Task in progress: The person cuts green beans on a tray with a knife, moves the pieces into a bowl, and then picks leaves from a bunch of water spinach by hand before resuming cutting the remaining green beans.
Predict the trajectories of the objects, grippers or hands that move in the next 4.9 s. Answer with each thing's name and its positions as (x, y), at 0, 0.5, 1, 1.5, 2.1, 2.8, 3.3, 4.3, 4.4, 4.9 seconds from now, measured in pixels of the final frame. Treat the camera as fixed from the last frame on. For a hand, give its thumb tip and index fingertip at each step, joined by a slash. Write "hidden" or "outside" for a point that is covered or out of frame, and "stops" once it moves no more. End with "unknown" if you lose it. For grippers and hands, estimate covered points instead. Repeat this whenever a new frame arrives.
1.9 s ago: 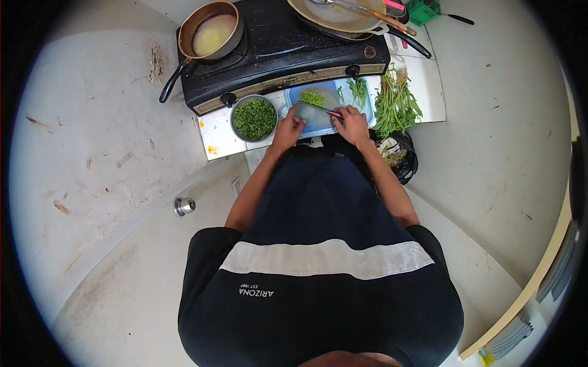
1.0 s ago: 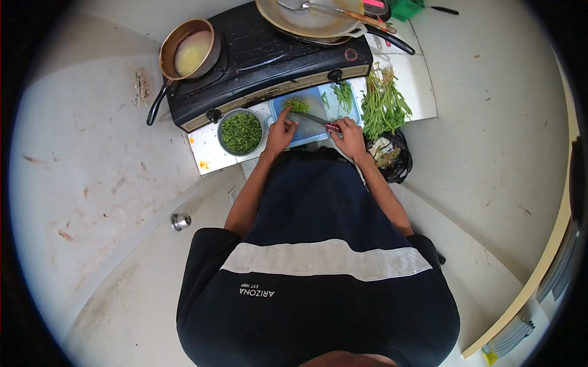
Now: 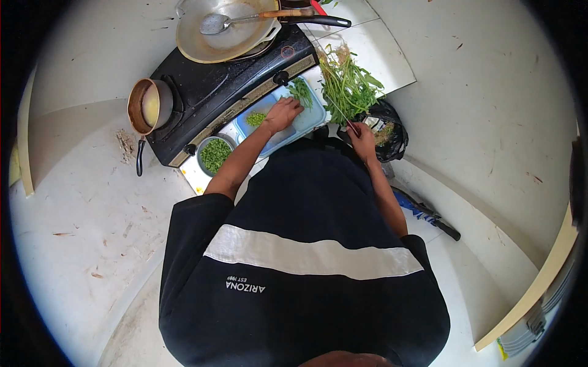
knife with red handle: (344, 116) (345, 115) (346, 116) (343, 114) (344, 114) (345, 102) (316, 78) (236, 111) (234, 115) (224, 121)
small sprig of green leaves: hidden hidden hidden hidden hidden (286, 97) (291, 114) (228, 152) (225, 154) (220, 157)
left hand: (293, 112)/(301, 106) (299, 107)/(308, 100) (306, 110)/(311, 106) (304, 111)/(311, 105) (307, 101)/(311, 95) (281, 76)/(283, 73) (282, 98)/(282, 95) (228, 141)/(232, 139) (224, 144)/(229, 142) (220, 146)/(224, 145)
right hand: (349, 125)/(353, 123) (350, 123)/(352, 120) (351, 124)/(353, 121) (348, 123)/(352, 121) (349, 122)/(351, 121) (351, 114)/(351, 111) (312, 97)/(314, 98) (231, 134)/(234, 131) (227, 136)/(230, 134) (222, 141)/(224, 139)

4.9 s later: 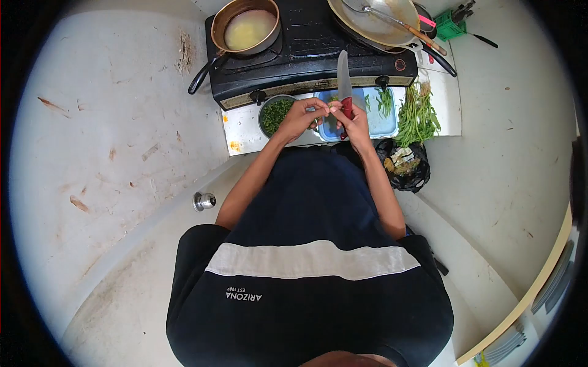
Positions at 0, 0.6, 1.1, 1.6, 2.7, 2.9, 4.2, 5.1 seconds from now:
knife with red handle: (345, 88) (354, 94) (355, 119) (348, 125) (345, 127) stops
small sprig of green leaves: (319, 119) (328, 118) (332, 122) stops
left hand: (328, 109)/(329, 110) (341, 116)/(341, 115) (340, 121)/(339, 116) (335, 122)/(334, 120) stops
right hand: (332, 106)/(330, 105) (347, 112)/(346, 112) (363, 129)/(365, 130) (358, 137)/(363, 135) (352, 138)/(360, 137) (352, 140)/(360, 139) (349, 140)/(357, 140) (348, 139)/(354, 139)

